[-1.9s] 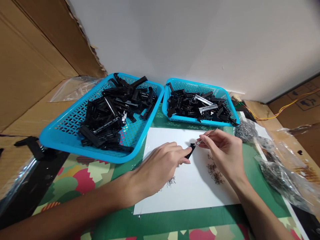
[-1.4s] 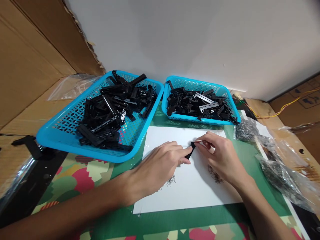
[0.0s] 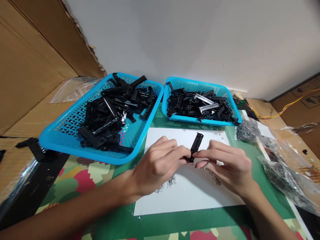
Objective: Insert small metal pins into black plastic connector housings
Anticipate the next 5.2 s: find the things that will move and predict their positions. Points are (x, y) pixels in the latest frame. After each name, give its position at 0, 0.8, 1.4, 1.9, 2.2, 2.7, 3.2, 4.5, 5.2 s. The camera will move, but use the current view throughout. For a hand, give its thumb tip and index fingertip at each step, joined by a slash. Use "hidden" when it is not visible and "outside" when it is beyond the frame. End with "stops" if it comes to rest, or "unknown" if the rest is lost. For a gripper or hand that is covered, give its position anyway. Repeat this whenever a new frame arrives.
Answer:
black plastic connector housing: (195, 147) (186, 153) (184, 154) (176, 130) (179, 132) (187, 135) (193, 141) (191, 140) (190, 151)
thin metal rod tool: (206, 166) (204, 139) (198, 145) (204, 140) (203, 144) (205, 150) (205, 152) (212, 155) (203, 146)
left hand: (184, 154)/(189, 159) (186, 156)/(184, 156) (184, 155)/(183, 157) (183, 137)/(175, 138) (183, 139)/(179, 138) (184, 146)/(185, 146) (188, 154)/(198, 155) (193, 149)/(196, 152) (190, 160)/(196, 157)
right hand: (199, 160)/(193, 159) (195, 145)/(195, 149) (191, 148)/(190, 154) (200, 141)/(194, 142) (202, 146)/(199, 147) (209, 152)/(209, 155) (206, 153)/(206, 157) (199, 152)/(198, 155) (198, 147)/(198, 151)

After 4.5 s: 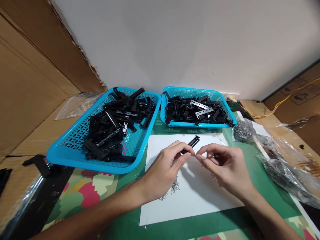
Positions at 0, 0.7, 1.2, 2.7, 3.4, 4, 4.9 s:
black plastic connector housing: (190, 145) (190, 155) (192, 157) (192, 158) (192, 158) (193, 152) hidden
thin metal rod tool: (211, 157) (203, 149) (204, 151) (207, 146) (204, 146) (229, 137) (212, 138)
left hand: (193, 153)/(196, 156) (191, 164)/(197, 161) (191, 166)/(196, 162) (183, 167)/(194, 165) (186, 169)/(195, 164) (194, 160)/(200, 156) (122, 119)/(125, 123)
right hand: (199, 155)/(198, 158) (198, 151)/(199, 155) (198, 151)/(200, 155) (206, 146)/(203, 147) (201, 147)/(202, 151) (219, 145)/(209, 134) (204, 133)/(197, 132)

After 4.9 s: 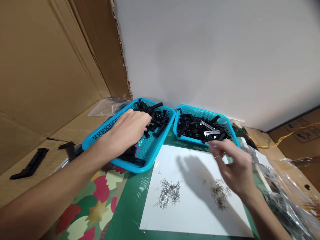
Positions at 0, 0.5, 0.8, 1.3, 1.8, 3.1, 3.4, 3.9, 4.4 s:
black plastic connector housing: hidden (154, 118) (169, 145) (195, 181) (194, 175) (183, 167) (191, 157) stops
thin metal rod tool: (219, 155) (180, 169) (181, 169) (217, 165) (214, 175) (230, 179) (231, 174) (226, 177) (224, 173)
left hand: (144, 125)/(146, 128) (158, 106)/(155, 112) (180, 130)/(182, 135) (205, 165)/(203, 171) (201, 159)/(197, 166) (199, 162)/(198, 151) (205, 164)/(208, 154) (206, 168)/(203, 176) (200, 166)/(199, 167)
right hand: (212, 149)/(206, 147) (183, 168)/(179, 169) (188, 167)/(185, 170) (201, 159)/(199, 164) (202, 161)/(197, 164) (207, 163)/(207, 168) (211, 161)/(209, 166) (203, 165)/(202, 170) (207, 163)/(206, 168)

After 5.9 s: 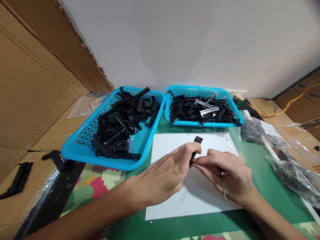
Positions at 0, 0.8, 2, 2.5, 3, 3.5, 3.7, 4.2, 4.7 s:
black plastic connector housing: (195, 149) (192, 150) (190, 154) (186, 157) (187, 156) (191, 141) (190, 142) (196, 143) (196, 146)
thin metal rod tool: (223, 187) (214, 180) (208, 141) (201, 145) (201, 144) (205, 155) (209, 161) (213, 160) (213, 156)
left hand: (181, 167)/(200, 159) (186, 165)/(199, 151) (189, 157)/(192, 156) (189, 158)/(191, 157) (188, 159)/(192, 158) (189, 150)/(187, 147) (188, 150)/(190, 147) (187, 154)/(201, 153) (194, 158)/(198, 159)
right hand: (199, 163)/(194, 167) (201, 160)/(192, 163) (200, 145)/(196, 149) (193, 149)/(189, 156) (192, 150)/(187, 156) (207, 159)/(205, 158) (207, 159)/(207, 164) (211, 161)/(214, 166) (198, 159)/(202, 162)

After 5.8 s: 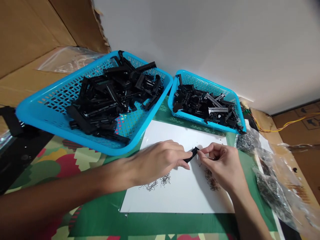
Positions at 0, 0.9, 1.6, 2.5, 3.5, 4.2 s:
thin metal rod tool: (204, 154) (205, 155) (205, 147) (205, 152) (203, 152) (204, 145)
left hand: (188, 165)/(189, 164) (186, 163)/(194, 156) (188, 162)/(191, 161) (188, 163)/(192, 161) (184, 161)/(191, 161) (185, 162)/(192, 158)
right hand: (197, 153)/(201, 159) (197, 154)/(200, 160) (207, 150)/(199, 146) (199, 152)/(200, 158) (198, 152)/(196, 155) (206, 145)/(204, 147)

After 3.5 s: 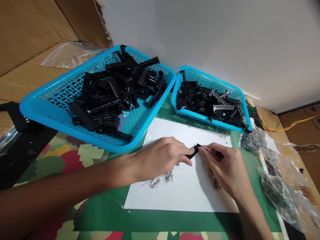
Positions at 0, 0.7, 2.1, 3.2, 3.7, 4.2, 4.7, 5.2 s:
black plastic connector housing: hidden hidden hidden hidden (196, 133) (187, 128) (187, 128) (198, 145)
thin metal rod tool: (207, 149) (208, 142) (229, 122) hidden (217, 163) (178, 162) (187, 167) (206, 188)
left hand: (188, 158)/(194, 159) (189, 159)/(196, 155) (178, 118)/(189, 128) (169, 115)/(182, 133) (195, 128)/(194, 132) (189, 124)/(182, 129) (189, 128)/(188, 127) (200, 143)/(205, 147)
right hand: (201, 150)/(199, 152) (210, 143)/(208, 145) (231, 113)/(229, 116) unknown

